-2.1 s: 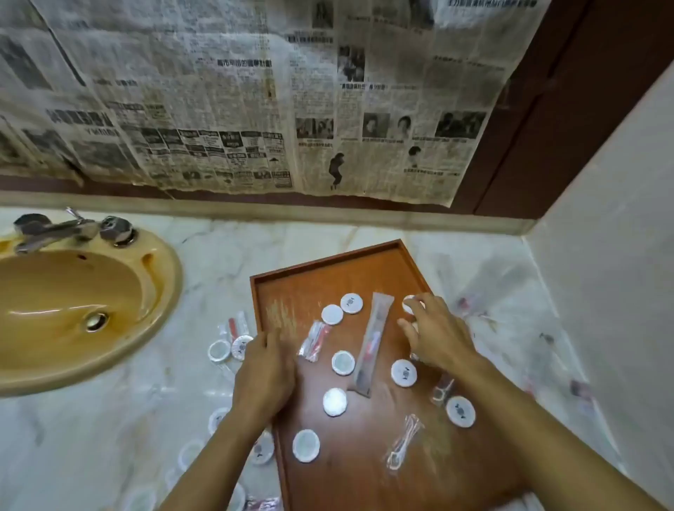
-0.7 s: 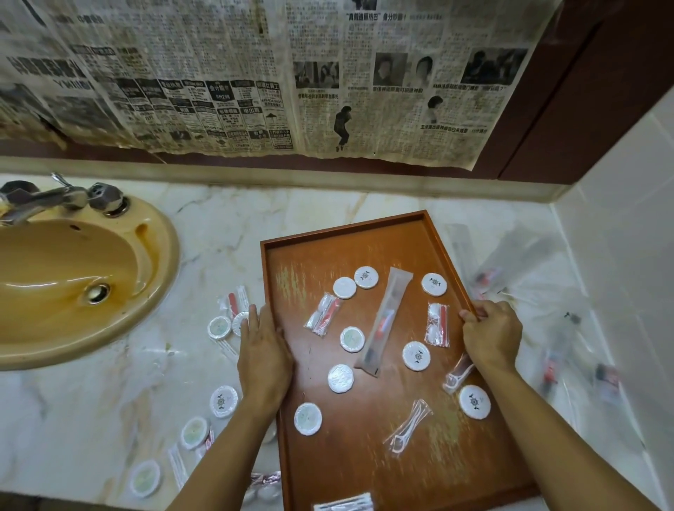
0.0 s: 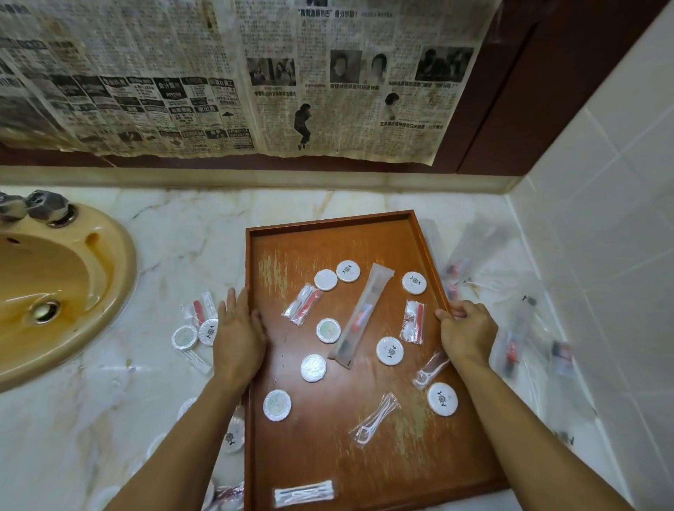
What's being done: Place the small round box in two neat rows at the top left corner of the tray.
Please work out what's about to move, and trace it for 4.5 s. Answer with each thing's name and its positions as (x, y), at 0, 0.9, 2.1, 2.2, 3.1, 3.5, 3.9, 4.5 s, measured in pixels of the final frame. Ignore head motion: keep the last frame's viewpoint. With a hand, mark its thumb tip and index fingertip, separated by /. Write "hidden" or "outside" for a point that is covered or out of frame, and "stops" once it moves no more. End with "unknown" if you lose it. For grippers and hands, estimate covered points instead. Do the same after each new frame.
small round box with pale green center: (325, 279) (325, 279) (325, 279) (325, 279) (326, 221) (309, 235) (278, 218) (279, 210)
small round white box with black logo: (348, 271) (348, 271) (348, 271) (348, 271) (352, 240) (347, 233) (321, 224) (308, 221)
left hand: (253, 311)/(247, 287) (258, 298)/(254, 274) (273, 286)/(264, 267) (301, 277)/(293, 269) (330, 256)/(331, 267) (310, 264)/(310, 265) (277, 236)/(274, 239) (276, 228)/(271, 228)
right hand: (441, 309)/(449, 305) (445, 318)/(453, 315) (444, 319)/(458, 311) (433, 304)/(442, 291) (363, 277)/(345, 258) (353, 270)/(343, 248) (322, 256)/(323, 236) (310, 247)/(314, 232)

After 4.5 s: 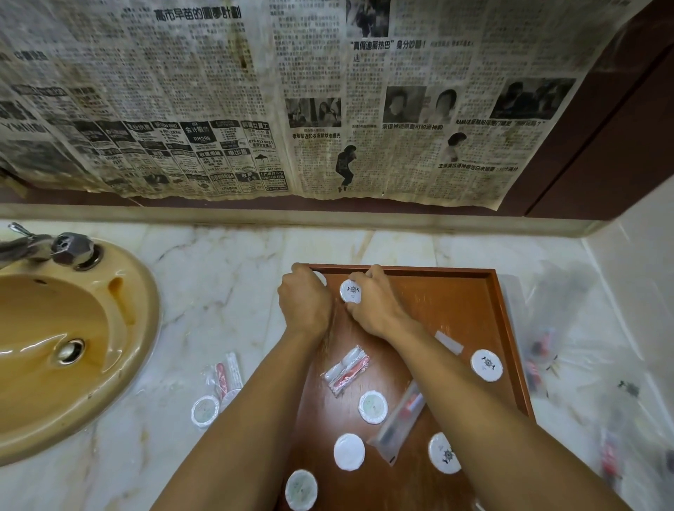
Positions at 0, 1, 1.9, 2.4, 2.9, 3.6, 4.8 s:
small round white box with black logo: (352, 291) (343, 288) (337, 284) stops
small round box with pale green center: (373, 407) (373, 407) (373, 407) (373, 407) (375, 410) (375, 381) (321, 283)
small round white box with black logo: (487, 365) (487, 365) (487, 365) (487, 365) (486, 365) (483, 363) (363, 295)
left hand: (311, 282)/(305, 280) (316, 289)/(307, 282) (315, 288)/(305, 283) (315, 293)/(310, 284) (358, 421)/(392, 390) (382, 393)/(380, 361) (321, 287)/(310, 279)
right hand: (348, 302)/(353, 282) (343, 297)/(347, 273) (338, 292)/(344, 278) (364, 293)/(371, 275) (488, 364)/(483, 334) (472, 373)/(488, 358) (361, 305)/(361, 282)

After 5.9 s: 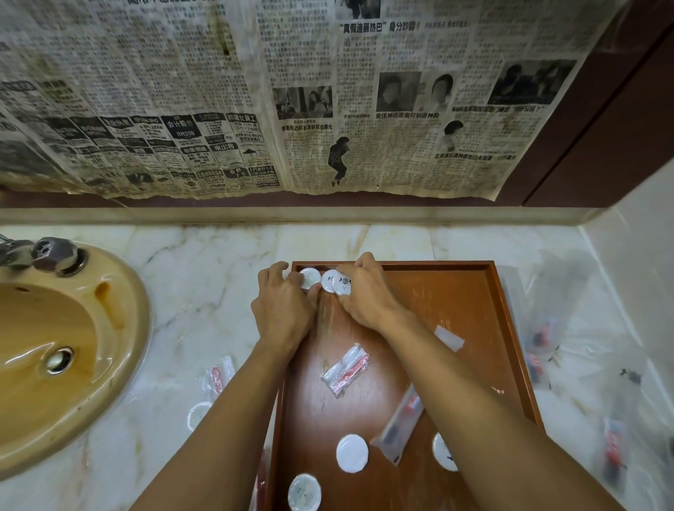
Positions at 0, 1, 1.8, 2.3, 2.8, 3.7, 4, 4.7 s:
small round white box: (352, 453) (352, 453) (352, 453) (356, 453) (362, 443) (346, 404) (327, 364) (309, 279)
small round white box with black logo: (444, 451) (444, 451) (444, 451) (451, 448) (448, 449) (412, 407) (387, 371) (357, 287)
left hand: (315, 283)/(298, 281) (311, 286)/(299, 280) (333, 367)/(333, 354) (374, 473)/(361, 432) (377, 468)/(367, 442) (348, 414)/(351, 409) (326, 371)/(331, 362) (303, 276)/(303, 276)
right hand: (343, 291)/(338, 272) (336, 289)/(339, 260) (416, 328)/(421, 297) (475, 470)/(445, 425) (436, 471)/(442, 418) (409, 435)/(407, 398) (392, 381)/(380, 348) (363, 283)/(358, 277)

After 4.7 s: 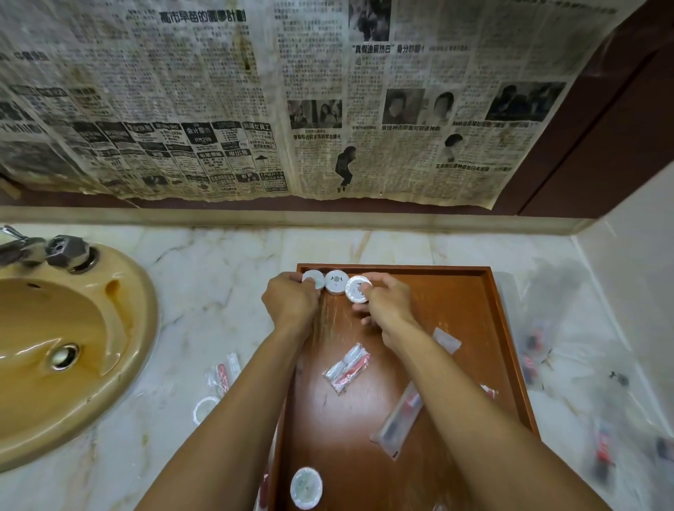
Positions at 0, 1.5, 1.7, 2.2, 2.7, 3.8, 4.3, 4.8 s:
small round white box with black logo: (359, 289) (352, 288) (351, 285) (339, 279) stops
right hand: (365, 285)/(361, 279) (358, 284)/(351, 276) (356, 280)/(354, 271) (344, 271)/(345, 270) (342, 272)/(340, 269) (333, 288)/(341, 270) (334, 293)/(343, 270) (330, 294)/(341, 272)

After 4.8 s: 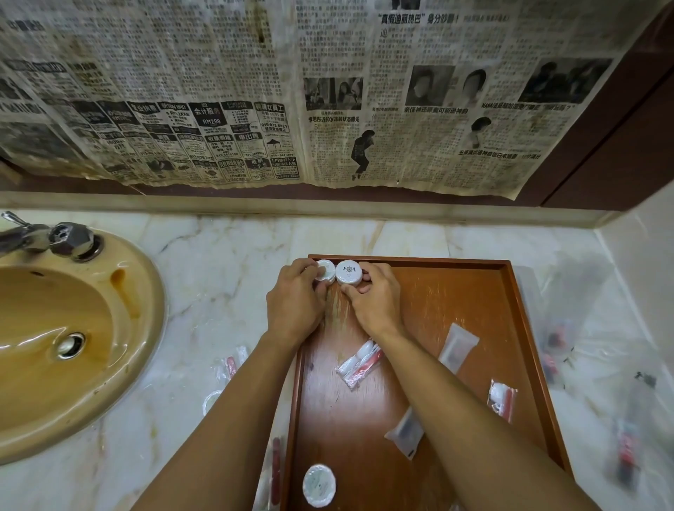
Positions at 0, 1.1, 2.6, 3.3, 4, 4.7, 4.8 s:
small round box with pale green center: (319, 485) (324, 488) (377, 430) (322, 322) (323, 272) stops
small round white box with black logo: hidden hidden outside (396, 346) (365, 279) (350, 269) (349, 269)
left hand: (322, 280)/(319, 271) (332, 458)/(338, 437) (391, 458)/(380, 423) (335, 326)/(319, 311) (331, 273)/(314, 263) (335, 274)/(316, 260) (337, 276)/(317, 259)
right hand: (343, 287)/(354, 264) (420, 374)/(425, 350) outside/(535, 491) (387, 358)/(390, 317) (368, 290)/(360, 261) (348, 278)/(349, 237) (348, 278)/(348, 238)

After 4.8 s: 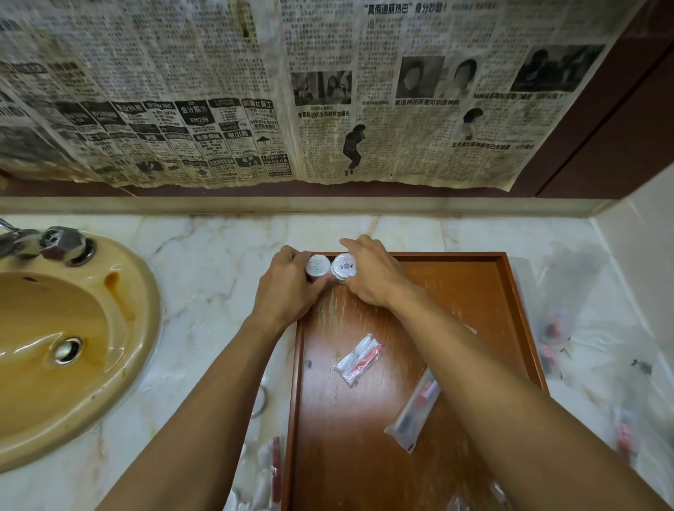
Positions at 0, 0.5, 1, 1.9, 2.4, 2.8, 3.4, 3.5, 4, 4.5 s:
small round white box with black logo: (344, 266) (344, 266) (360, 255) (342, 267) (345, 266) (345, 267) (344, 265) (345, 265) (344, 265) (340, 271)
left hand: (333, 273)/(312, 256) (326, 271)/(314, 253) (326, 271)/(312, 254) (324, 271)/(314, 254) (324, 271)/(313, 255) (326, 270)/(313, 253) (325, 270)/(312, 253) (325, 269)/(312, 253) (325, 272)/(311, 253) (218, 347)/(214, 338)
right hand: (344, 274)/(343, 234) (342, 273)/(344, 237) (347, 258)/(366, 247) (347, 274)/(331, 249) (335, 275)/(351, 256) (334, 272)/(350, 255) (332, 274)/(351, 256) (336, 275)/(351, 255) (338, 275)/(353, 246) (276, 371)/(261, 354)

